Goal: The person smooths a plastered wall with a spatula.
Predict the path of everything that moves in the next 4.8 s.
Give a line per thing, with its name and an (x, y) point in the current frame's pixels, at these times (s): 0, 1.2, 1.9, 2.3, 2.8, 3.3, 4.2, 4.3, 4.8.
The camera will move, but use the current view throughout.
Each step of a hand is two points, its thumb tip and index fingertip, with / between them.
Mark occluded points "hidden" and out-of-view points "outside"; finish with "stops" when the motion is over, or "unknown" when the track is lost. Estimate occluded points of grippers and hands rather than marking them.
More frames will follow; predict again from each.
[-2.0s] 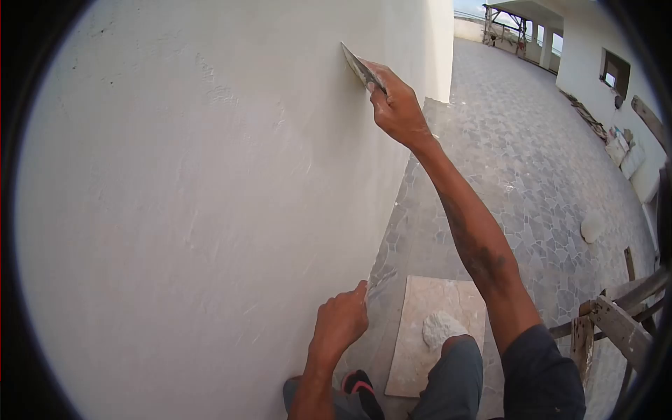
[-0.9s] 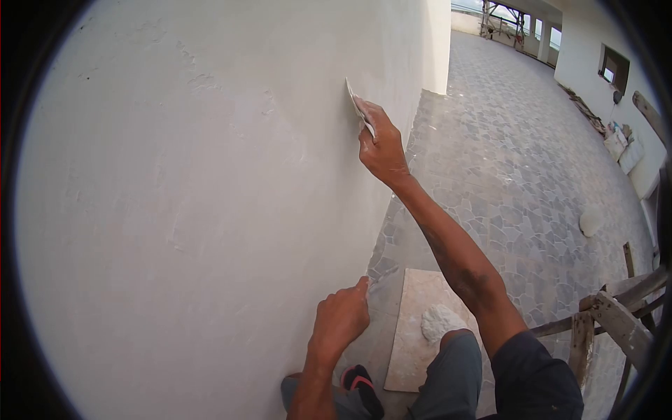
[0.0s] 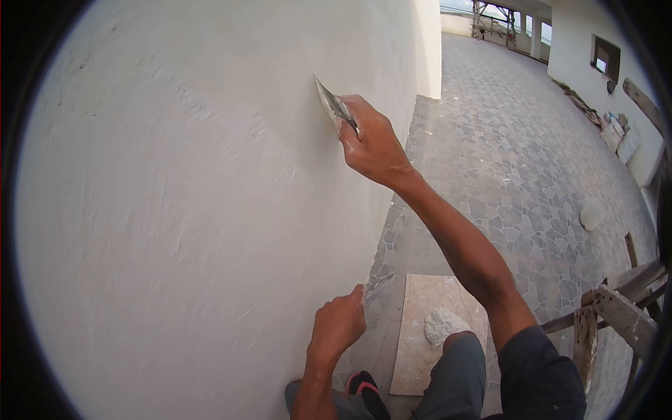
dark metal spatula with black grip: (334, 105) (364, 92) (331, 76) (372, 83) (344, 80) (356, 54) (370, 80) (366, 82) (385, 118)
right hand: (339, 117)/(334, 106) (373, 117)/(362, 91) (344, 96)/(334, 69) (373, 80)/(373, 82) (356, 92)/(351, 82) (364, 65)/(356, 45) (377, 91)/(373, 76) (372, 96)/(366, 78) (385, 123)/(384, 120)

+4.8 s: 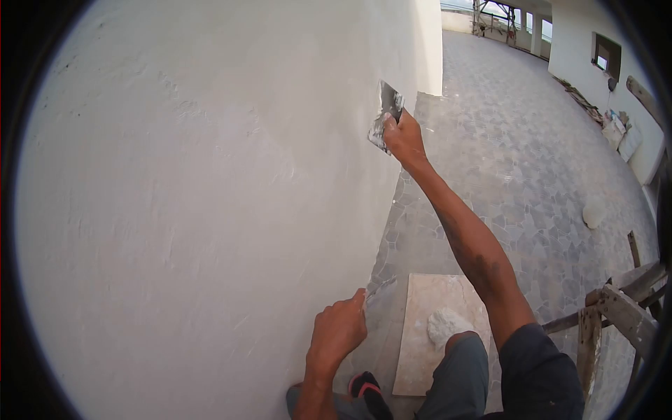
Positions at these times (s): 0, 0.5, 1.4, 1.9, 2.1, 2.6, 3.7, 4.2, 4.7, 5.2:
dark metal spatula with black grip: (386, 114) (368, 100) (372, 81) (340, 135) (327, 188) (358, 144) (361, 103) (368, 89) (368, 123) (356, 119)
right hand: (387, 119)/(384, 116) (366, 97)/(365, 100) (370, 79)/(367, 76) (357, 162)/(338, 127) (346, 211)/(327, 178) (361, 158)/(359, 144) (366, 118)/(360, 99) (377, 104)/(369, 83) (377, 141)/(369, 128) (363, 135)/(354, 118)

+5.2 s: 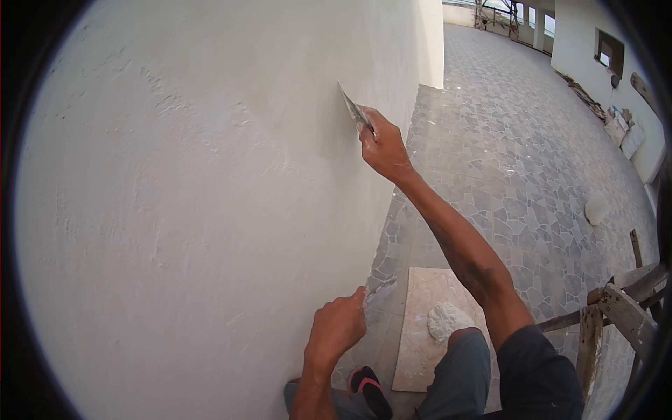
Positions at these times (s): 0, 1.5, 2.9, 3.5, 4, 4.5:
dark metal spatula with black grip: (355, 110) (344, 89) (383, 86) (333, 104) (373, 73) (345, 111)
right hand: (363, 126)/(354, 109) (369, 108)/(346, 81) (382, 85)/(377, 88) (350, 126)/(330, 101) (375, 77)/(372, 72) (373, 128)/(346, 102)

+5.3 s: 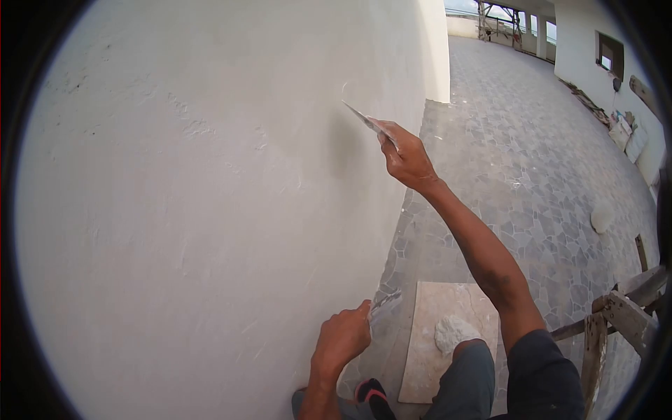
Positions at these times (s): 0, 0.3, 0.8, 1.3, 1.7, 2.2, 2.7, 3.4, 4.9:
dark metal spatula with black grip: (371, 124) (383, 98) (361, 94) (336, 164) (381, 89) (351, 125) (387, 110) (386, 115) (389, 108)
right hand: (385, 140)/(372, 122) (381, 97)/(378, 103) (364, 105)/(364, 104) (358, 187)/(335, 159) (387, 102)/(383, 87) (364, 149)/(351, 118) (388, 110)/(384, 111) (385, 109)/(384, 99) (389, 108)/(385, 103)

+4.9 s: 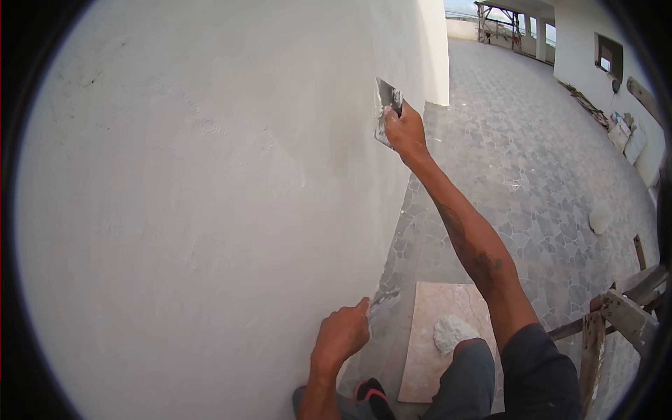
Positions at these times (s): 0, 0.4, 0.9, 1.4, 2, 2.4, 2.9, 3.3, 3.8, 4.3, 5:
dark metal spatula with black grip: (388, 110) (367, 93) (388, 107) (356, 108) (393, 105) (442, 180) (389, 292) (437, 240) (452, 252) (426, 251) (403, 130)
plaster-smeared silver rectangular scraper: (382, 303) (383, 300) (383, 301) (382, 299) (378, 298) (368, 286) (361, 263) (368, 275) (367, 278) stops
left hand: (365, 318)/(364, 305) (367, 317)/(365, 305) (365, 318)/(364, 305) (364, 317)/(363, 305) (362, 317)/(359, 305) (356, 291)/(356, 282) (349, 284)/(358, 273) (353, 284)/(354, 268) (347, 282)/(353, 269) stops
right hand: (389, 110)/(385, 106) (367, 89)/(365, 84) (386, 106)/(385, 107) (361, 117)/(352, 97) (396, 103)/(391, 97) (454, 196)/(443, 171) (396, 322)/(370, 322) (451, 255)/(419, 248) (458, 258)/(448, 251) (435, 272)/(400, 267) (401, 125)/(398, 124)

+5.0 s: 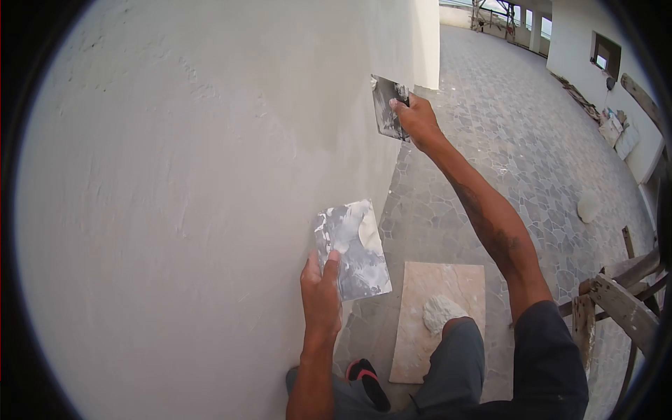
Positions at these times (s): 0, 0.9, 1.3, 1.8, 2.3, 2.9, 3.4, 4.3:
dark metal spatula with black grip: (392, 107) (348, 102) (381, 94) (372, 88) (370, 93) (350, 77) (381, 99) (377, 66)
right hand: (389, 101)/(386, 101) (353, 113)/(344, 89) (381, 92)/(379, 85) (372, 87)/(371, 78) (375, 103)/(370, 88) (354, 90)/(346, 73) (381, 94)/(379, 91) (379, 68)/(380, 59)

